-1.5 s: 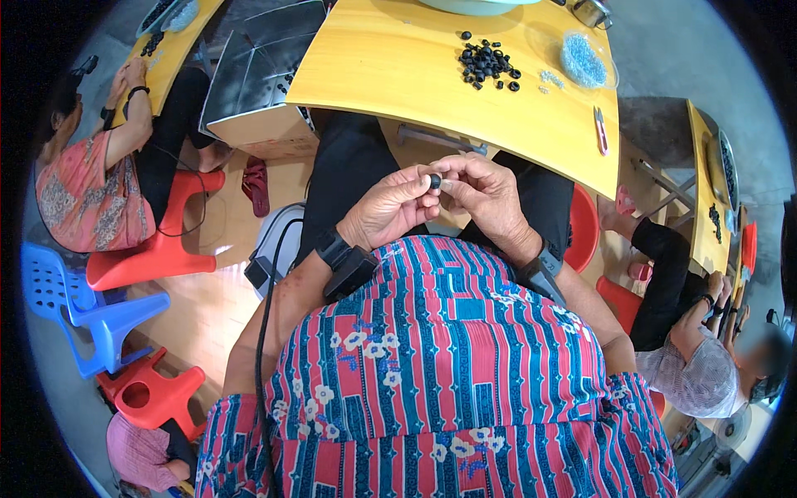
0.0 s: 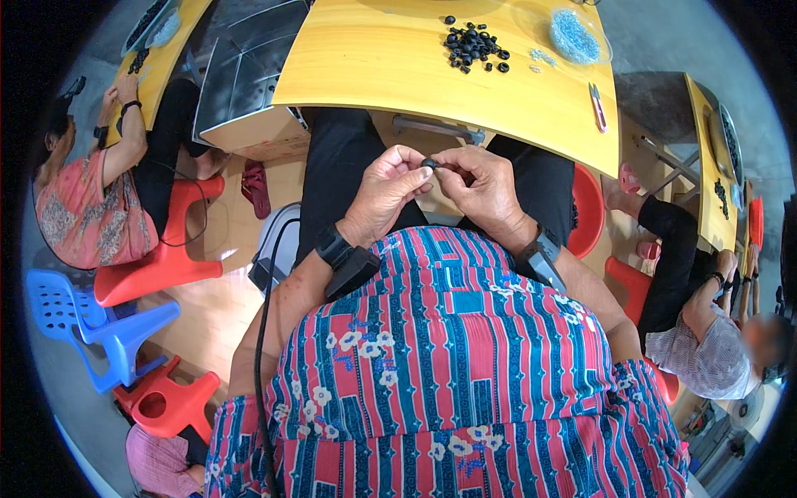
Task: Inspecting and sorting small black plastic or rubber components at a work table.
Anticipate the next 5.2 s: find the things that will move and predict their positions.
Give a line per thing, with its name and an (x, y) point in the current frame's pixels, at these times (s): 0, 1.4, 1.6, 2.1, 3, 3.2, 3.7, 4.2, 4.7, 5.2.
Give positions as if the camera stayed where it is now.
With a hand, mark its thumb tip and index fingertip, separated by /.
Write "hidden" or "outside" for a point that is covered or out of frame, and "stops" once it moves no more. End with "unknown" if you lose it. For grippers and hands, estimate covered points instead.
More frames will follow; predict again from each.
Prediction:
black round plastic cap: (428, 164) (428, 167) (429, 166) (428, 166) (428, 170) (428, 169) (427, 168) (429, 169) (430, 174) (416, 181)
small black cylindrical insert: hidden hidden hidden hidden hidden hidden (435, 169) (436, 170) (440, 175) (455, 153)
left hand: (424, 169)/(424, 162) (425, 170)/(426, 164) (425, 170)/(425, 165) (424, 170)/(425, 163) (422, 170)/(425, 166) (424, 171)/(425, 166) (424, 171)/(423, 165) (426, 171)/(429, 163) (427, 174)/(431, 168) (410, 176)/(414, 170)
right hand: (443, 172)/(439, 161) (440, 173)/(436, 156) (440, 171)/(437, 156) (443, 171)/(439, 157) (442, 171)/(436, 161) (443, 171)/(436, 159) (438, 175)/(435, 150) (441, 176)/(434, 154) (448, 181)/(434, 166) (458, 159)/(445, 146)

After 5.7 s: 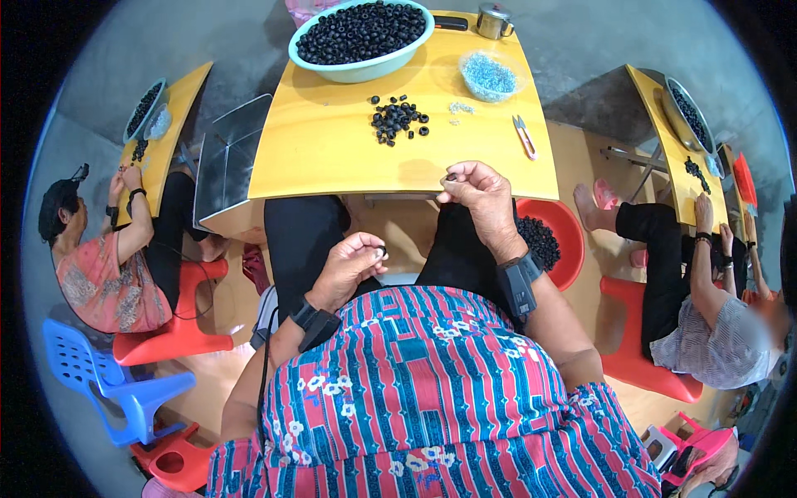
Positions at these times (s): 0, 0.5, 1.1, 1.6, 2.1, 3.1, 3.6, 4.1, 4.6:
black round plastic cap: (382, 254) (390, 240) (395, 245) (395, 247) (393, 247) hidden (393, 247) hidden hidden
small black cylindrical insert: (451, 177) (469, 156) (461, 167) (470, 167) stops
left hand: (376, 250)/(380, 246) (384, 237)/(391, 229) (392, 245)/(398, 237) stops
right hand: (449, 183)/(449, 175) (472, 163)/(470, 157) (473, 175)/(471, 169) (495, 162)/(496, 153) (495, 156)/(499, 154) (496, 153)/(495, 144) (497, 161)/(497, 152) stops

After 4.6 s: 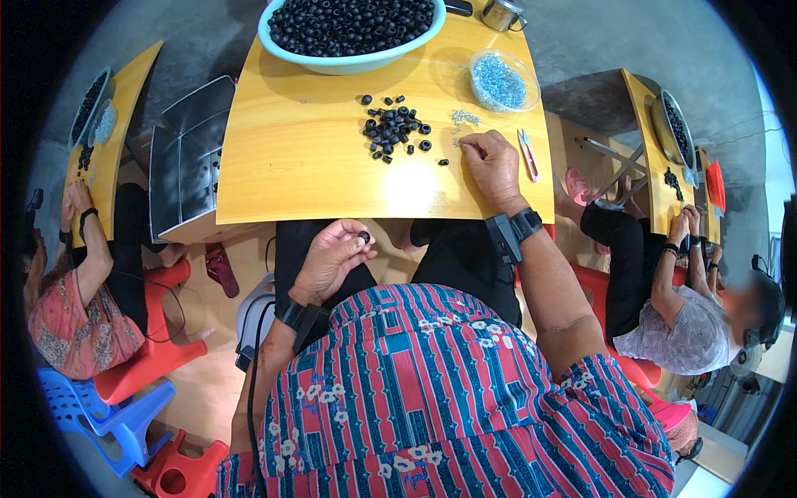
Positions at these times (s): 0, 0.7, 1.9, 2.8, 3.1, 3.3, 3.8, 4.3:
small black cylindrical insert: (443, 162) (443, 162) (443, 162) (443, 162) (443, 162) (443, 162) (439, 159) (381, 219)
tiny metal spring: (458, 142) (464, 144) hidden hidden (369, 233) stops
right hand: (468, 146)/(468, 141) (469, 149)/(470, 145) (386, 224)/(380, 219) (381, 244)/(371, 226) (405, 209)/(402, 196) (446, 166)/(446, 158) (449, 162)/(448, 157) (394, 215)/(390, 211)

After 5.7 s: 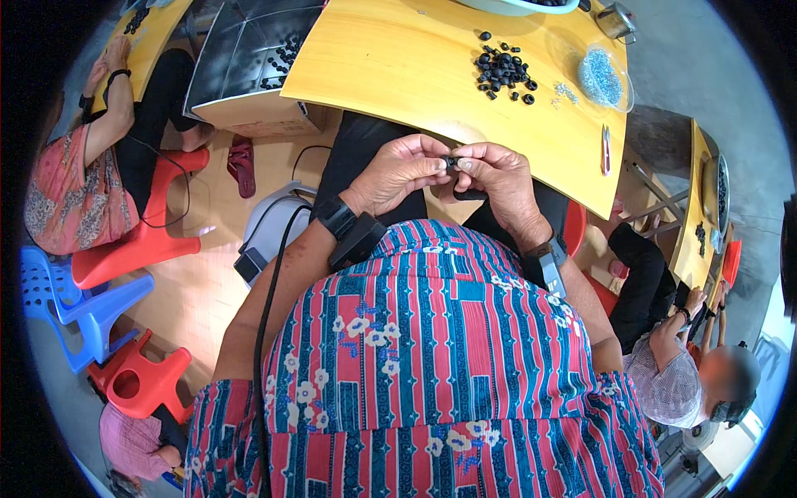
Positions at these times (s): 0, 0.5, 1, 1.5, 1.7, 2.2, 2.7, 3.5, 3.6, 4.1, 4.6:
right hand: (462, 163)/(455, 157) (463, 161)/(456, 155) (460, 163)/(457, 160) (461, 162)/(452, 162) (461, 163)/(452, 162) (459, 164)/(451, 166) (460, 167)/(451, 165) (459, 168)/(446, 167) (459, 167)/(447, 166) (461, 170)/(444, 180) (457, 173)/(449, 189)

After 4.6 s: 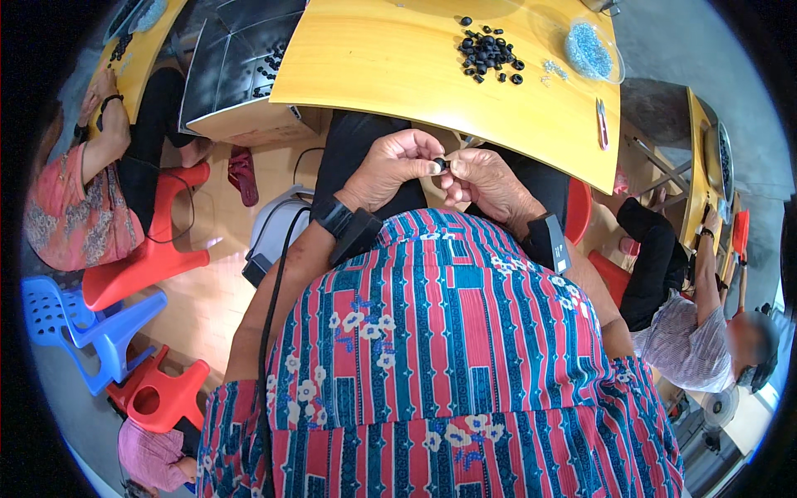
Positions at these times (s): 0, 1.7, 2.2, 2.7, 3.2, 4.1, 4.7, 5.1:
left hand: (436, 166)/(439, 152) (444, 167)/(454, 144) (451, 172)/(454, 168) (450, 171)/(457, 165) (440, 158)/(448, 149) (437, 160)/(442, 155) stops
right hand: (453, 160)/(447, 176) (446, 160)/(433, 168) (443, 167)/(436, 169) (444, 162)/(434, 167) (463, 145)/(444, 163) (453, 154)/(451, 155) (451, 154)/(446, 149) (452, 151)/(443, 148)

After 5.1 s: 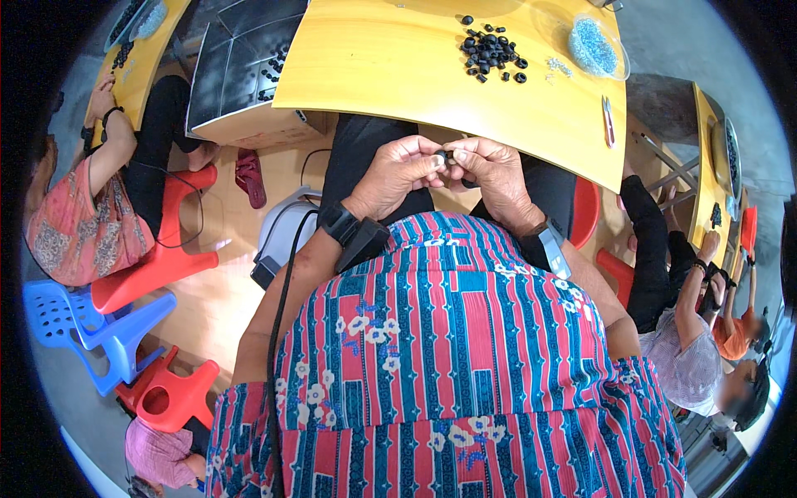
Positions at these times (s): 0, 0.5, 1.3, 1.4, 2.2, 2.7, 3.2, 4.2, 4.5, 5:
black round plastic cap: (442, 157) (444, 158) (446, 160) (447, 161) (447, 158) (442, 160) (486, 162) (584, 175) (630, 185) hidden
left hand: (439, 157)/(445, 155) (438, 160)/(448, 154) (438, 162)/(446, 154) (440, 164)/(446, 155) (440, 159)/(451, 151) (450, 167)/(460, 154) (451, 160)/(463, 152) (427, 158)/(435, 143) stops
right hand: (456, 153)/(447, 150) (460, 153)/(449, 148) (463, 153)/(448, 170) (464, 154)/(448, 171) (462, 148)/(443, 163) (447, 163)/(437, 165) (455, 157)/(447, 161) (602, 179)/(573, 175) (638, 191)/(618, 182) (632, 203)/(626, 199)

